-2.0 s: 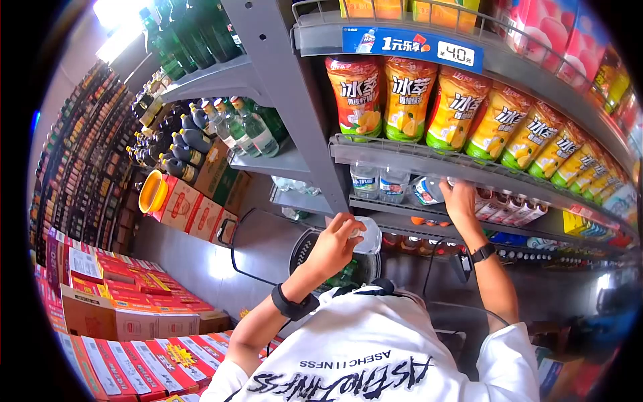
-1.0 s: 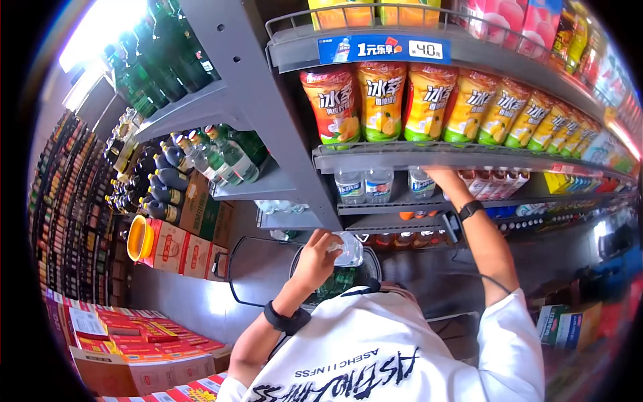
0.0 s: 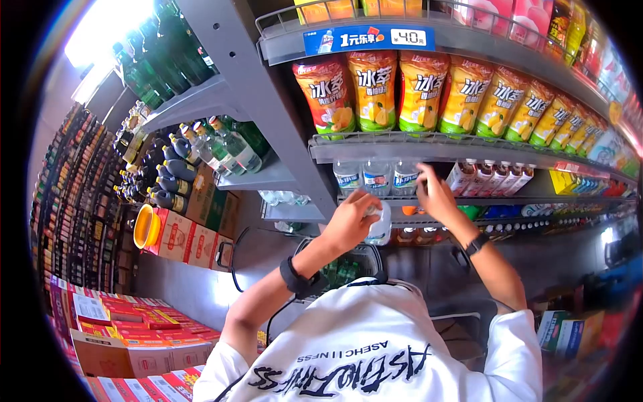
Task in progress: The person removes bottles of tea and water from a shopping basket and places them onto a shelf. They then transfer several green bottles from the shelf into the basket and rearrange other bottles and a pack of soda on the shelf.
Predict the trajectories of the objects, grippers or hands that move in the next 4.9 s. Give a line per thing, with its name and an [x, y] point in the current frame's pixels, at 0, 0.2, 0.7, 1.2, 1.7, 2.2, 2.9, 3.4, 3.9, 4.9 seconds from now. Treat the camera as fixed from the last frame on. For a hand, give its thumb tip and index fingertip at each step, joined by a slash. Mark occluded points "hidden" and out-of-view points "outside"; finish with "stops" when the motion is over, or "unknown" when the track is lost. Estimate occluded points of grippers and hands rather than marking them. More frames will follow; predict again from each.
clear water bottle with blue label: [377, 223] [404, 210] [442, 191] [437, 171] [434, 171] stops
left hand: [376, 218]/[379, 207] [408, 202]/[410, 192] [447, 186]/[448, 176] [373, 208]/[374, 197] [287, 272]/[286, 269] [277, 277]/[277, 276] [275, 271]/[273, 270] [294, 268]/[292, 266] [301, 264]/[300, 259] [307, 265]/[303, 259]
right hand: [418, 186]/[420, 170] [406, 240]/[418, 201] [419, 202]/[448, 183] [423, 182]/[448, 171] [419, 182]/[444, 168] [413, 212]/[436, 211] [368, 264]/[371, 262] [362, 269]/[366, 268] [356, 262]/[360, 260] [346, 270]/[356, 262]

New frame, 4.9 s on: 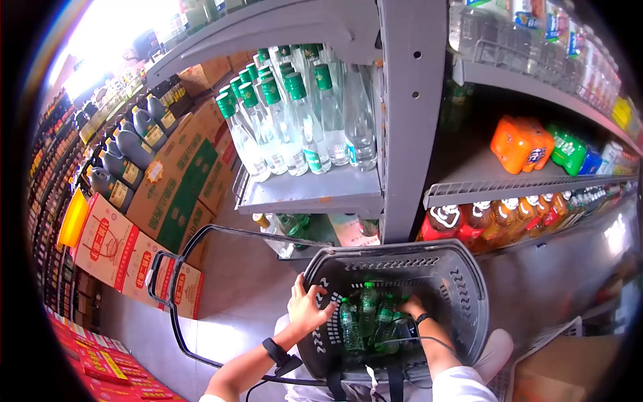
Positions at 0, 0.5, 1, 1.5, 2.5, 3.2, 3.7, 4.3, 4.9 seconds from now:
green tea bottle with green cap: [401, 315] [417, 309] [508, 154] [454, 123] [445, 110] [444, 110] [441, 108] [451, 108] [451, 108]
right hand: [393, 309]/[405, 293] [422, 307]/[427, 286] [532, 131]/[534, 136] [461, 86]/[474, 81] [432, 130]/[450, 117] [435, 133]/[441, 123] [428, 122]/[433, 113] [440, 128]/[445, 132] [392, 320]/[393, 305]

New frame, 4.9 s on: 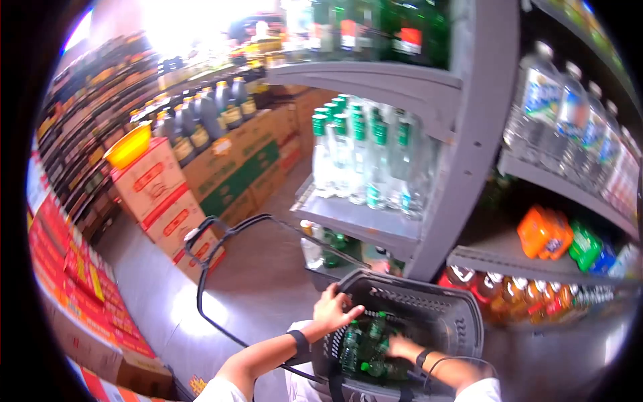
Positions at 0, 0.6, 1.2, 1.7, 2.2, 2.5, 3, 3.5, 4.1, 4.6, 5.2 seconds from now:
green tea bottle with green cap: [383, 370] [380, 369] [395, 357] [511, 236] [492, 201] [495, 195] [488, 198] stops
right hand: [384, 353]/[389, 341] [373, 368]/[369, 364] [399, 358]/[398, 341] [534, 230]/[537, 222] [502, 186]/[517, 177] [484, 176]/[502, 157] [482, 185]/[500, 164] [491, 180]/[504, 174] [491, 177]/[504, 174] [482, 181]/[508, 170] [482, 181]/[507, 172]

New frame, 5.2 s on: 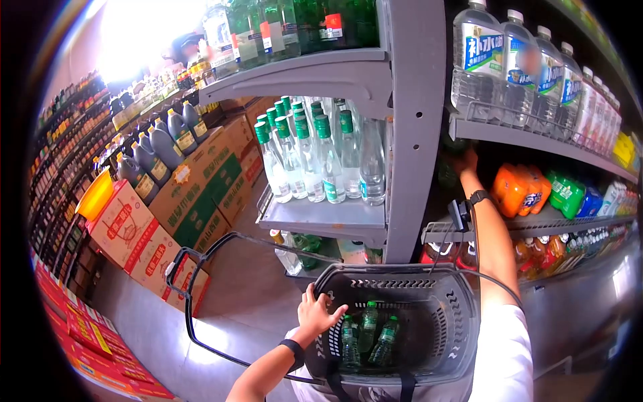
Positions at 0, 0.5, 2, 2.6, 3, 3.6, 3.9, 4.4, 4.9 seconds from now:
right hand: [440, 151]/[465, 136] [440, 153]/[469, 140] [440, 159]/[465, 142] [436, 180]/[451, 152] [437, 181]/[452, 155] [435, 182]/[450, 158] [436, 181]/[456, 160] stops

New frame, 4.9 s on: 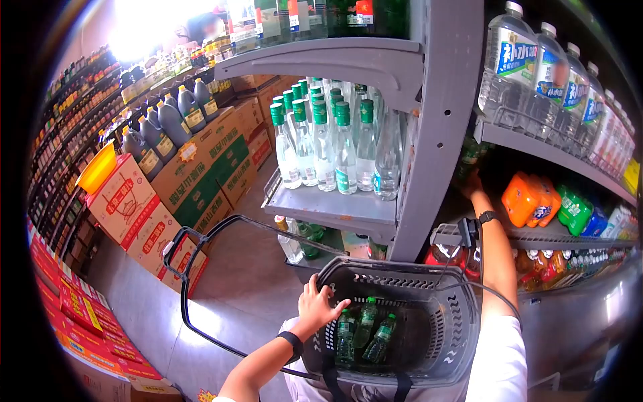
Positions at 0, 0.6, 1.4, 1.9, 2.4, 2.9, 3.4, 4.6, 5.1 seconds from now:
green tea bottle with green cap: [380, 339] [380, 339] [380, 339] [380, 339] [383, 337] [391, 341] [387, 348] [507, 188] [496, 178]
left hand: [348, 302]/[329, 295] [348, 303]/[328, 295] [344, 301]/[325, 293] [345, 303]/[325, 296] [345, 301]/[325, 294] [346, 302]/[326, 294] [346, 303]/[327, 293] [497, 226]/[485, 199] [481, 213]/[469, 173]
right hand: [447, 179]/[472, 162] [448, 179]/[461, 163] [465, 220]/[481, 203] [377, 336]/[376, 317] [380, 355]/[373, 341] [389, 350]/[389, 345] [396, 356]/[393, 349] [497, 209]/[497, 189] [491, 183]/[504, 173]

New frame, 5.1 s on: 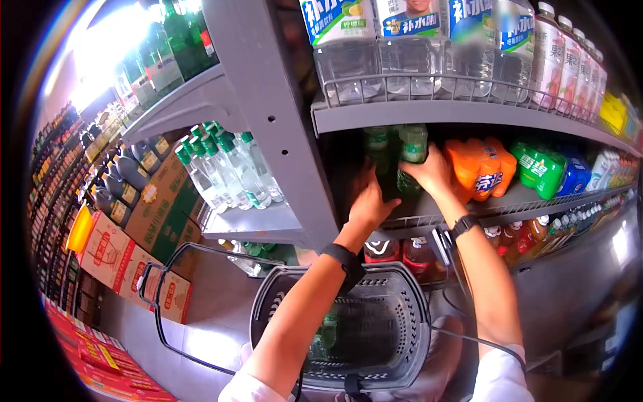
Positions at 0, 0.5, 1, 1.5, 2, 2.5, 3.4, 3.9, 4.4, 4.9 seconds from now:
green tea bottle with green cap: [412, 156] [401, 150] [401, 147] [403, 150] [397, 138] stops
green tea bottle with green cap: [331, 328] [331, 328] [331, 328] [331, 328] [331, 328] [331, 328] [329, 310] [322, 300] [311, 301] [309, 303]
left hand: [399, 201]/[371, 161] [390, 201]/[367, 173] [392, 208]/[366, 175] [394, 200]/[366, 178] [373, 189]/[368, 187] [317, 293]/[312, 298] [317, 326]/[313, 311] [310, 322]/[305, 290] [294, 307]/[291, 289] [299, 321]/[286, 290]
right hand: [404, 164]/[422, 148] [390, 150]/[407, 123] [390, 150]/[407, 129] [398, 162]/[422, 140] [370, 288]/[362, 289] [336, 327]/[342, 318] [322, 309]/[330, 304] [349, 275]/[344, 284] [355, 287]/[341, 282] [345, 285]/[339, 285]

